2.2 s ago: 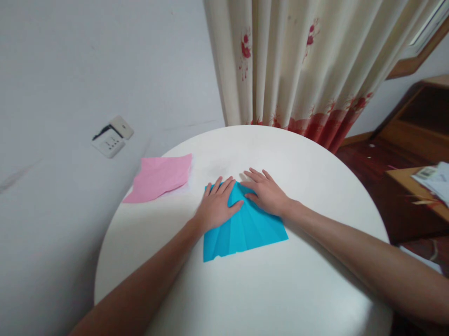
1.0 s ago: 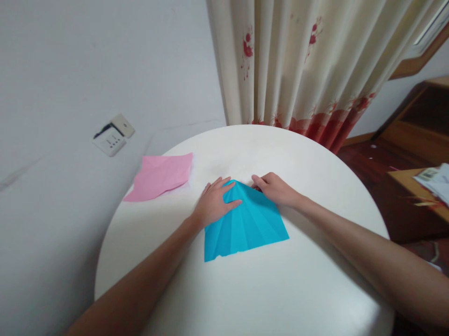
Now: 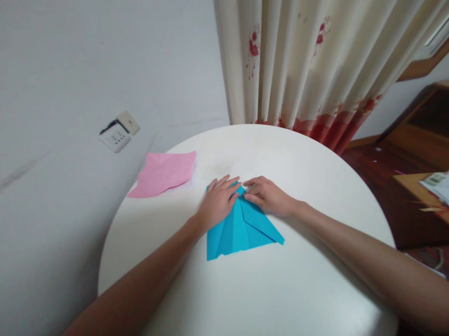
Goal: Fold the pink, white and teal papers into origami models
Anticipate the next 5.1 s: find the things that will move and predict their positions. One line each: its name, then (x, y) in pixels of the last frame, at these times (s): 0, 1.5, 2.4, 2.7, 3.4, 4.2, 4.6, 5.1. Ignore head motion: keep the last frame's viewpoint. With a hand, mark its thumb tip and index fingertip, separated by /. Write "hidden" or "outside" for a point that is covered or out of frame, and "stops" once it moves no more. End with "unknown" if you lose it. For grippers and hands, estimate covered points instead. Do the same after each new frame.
left hand: (238, 193)/(243, 185) (247, 205)/(242, 182) stops
right hand: (245, 197)/(246, 203) (250, 211)/(248, 179) (257, 220)/(248, 182) (261, 226)/(249, 184) (272, 235)/(251, 187) (248, 206)/(243, 186) (248, 206)/(241, 189) (244, 196)/(240, 181)

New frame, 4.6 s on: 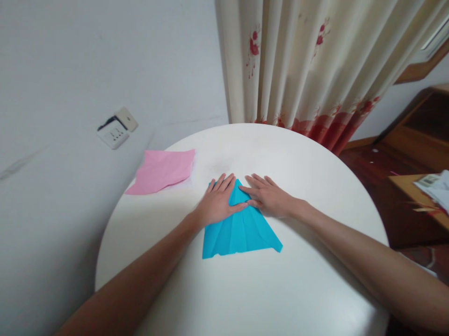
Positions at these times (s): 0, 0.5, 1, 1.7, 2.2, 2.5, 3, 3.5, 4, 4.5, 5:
right hand: (246, 204)/(240, 187) (242, 194)/(238, 180) (242, 196)/(238, 180) (244, 197)/(240, 181) (244, 197)/(239, 183) (244, 197)/(239, 182) (240, 196)/(238, 179) (241, 197)/(238, 179) (249, 200)/(240, 189) stops

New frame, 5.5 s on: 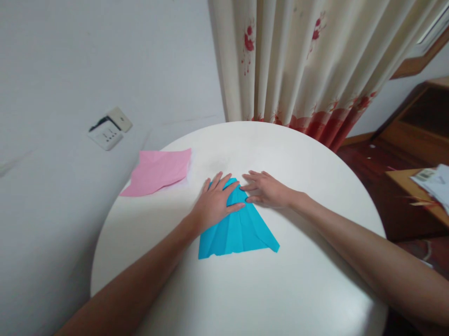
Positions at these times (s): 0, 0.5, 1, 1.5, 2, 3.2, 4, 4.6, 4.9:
right hand: (247, 201)/(239, 190) (247, 201)/(239, 190) (245, 200)/(239, 180) (272, 243)/(245, 190) (251, 224)/(242, 185) (250, 222)/(236, 198) (253, 221)/(240, 211) (248, 221)/(240, 180) (252, 236)/(239, 186)

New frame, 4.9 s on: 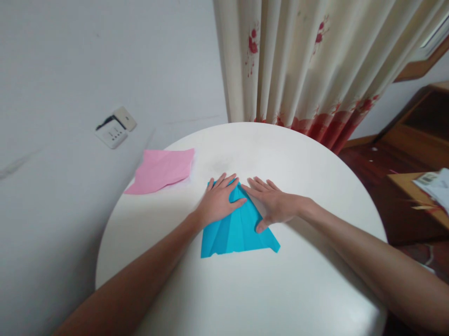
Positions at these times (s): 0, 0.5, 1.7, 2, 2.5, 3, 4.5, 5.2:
teal paper sheet: (236, 222) (236, 221) (242, 217) (245, 216) (246, 217) (245, 219) (248, 222) (248, 222)
left hand: (245, 199)/(241, 179) (247, 202)/(241, 179) (229, 186)/(228, 178) (228, 186)/(223, 178) (225, 189)/(219, 186) (222, 178)/(223, 180) (239, 204)/(252, 205) (237, 203)/(248, 209)
right hand: (254, 235)/(241, 186) (269, 240)/(247, 188) (251, 197)/(246, 188) (249, 195)/(246, 186) (249, 196)/(245, 187) (248, 198)/(243, 187) (251, 199)/(241, 186) (246, 199)/(244, 187)

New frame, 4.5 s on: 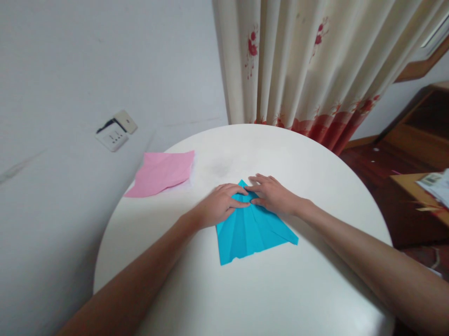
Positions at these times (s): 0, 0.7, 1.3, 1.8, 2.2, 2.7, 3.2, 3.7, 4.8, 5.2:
left hand: (240, 206)/(253, 208) (237, 206)/(249, 212) (241, 200)/(247, 184) (242, 204)/(246, 186) (242, 206)/(246, 188) (243, 200)/(246, 184) (244, 211)/(246, 190) (245, 206)/(247, 187) (243, 203)/(244, 186) (244, 206)/(246, 192)

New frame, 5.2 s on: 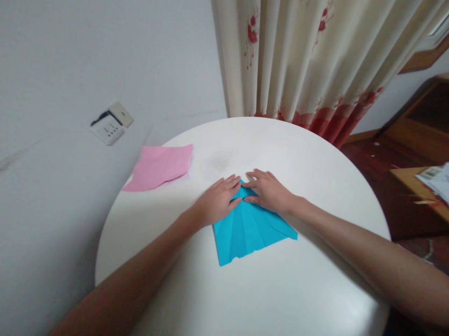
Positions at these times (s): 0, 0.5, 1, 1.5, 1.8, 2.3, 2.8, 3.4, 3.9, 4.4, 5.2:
left hand: (243, 199)/(245, 186) (239, 192)/(241, 183) (240, 186)/(242, 186) (241, 193)/(246, 181) (245, 198)/(248, 180) (246, 201)/(249, 183) (248, 204)/(247, 176) (249, 225)/(245, 182) (235, 258)/(244, 194) (244, 197)/(246, 178) (247, 227)/(243, 183)
right hand: (245, 200)/(239, 184) (246, 194)/(244, 180) (247, 194)/(244, 181) (253, 189)/(244, 179) (251, 191)/(246, 176) stops

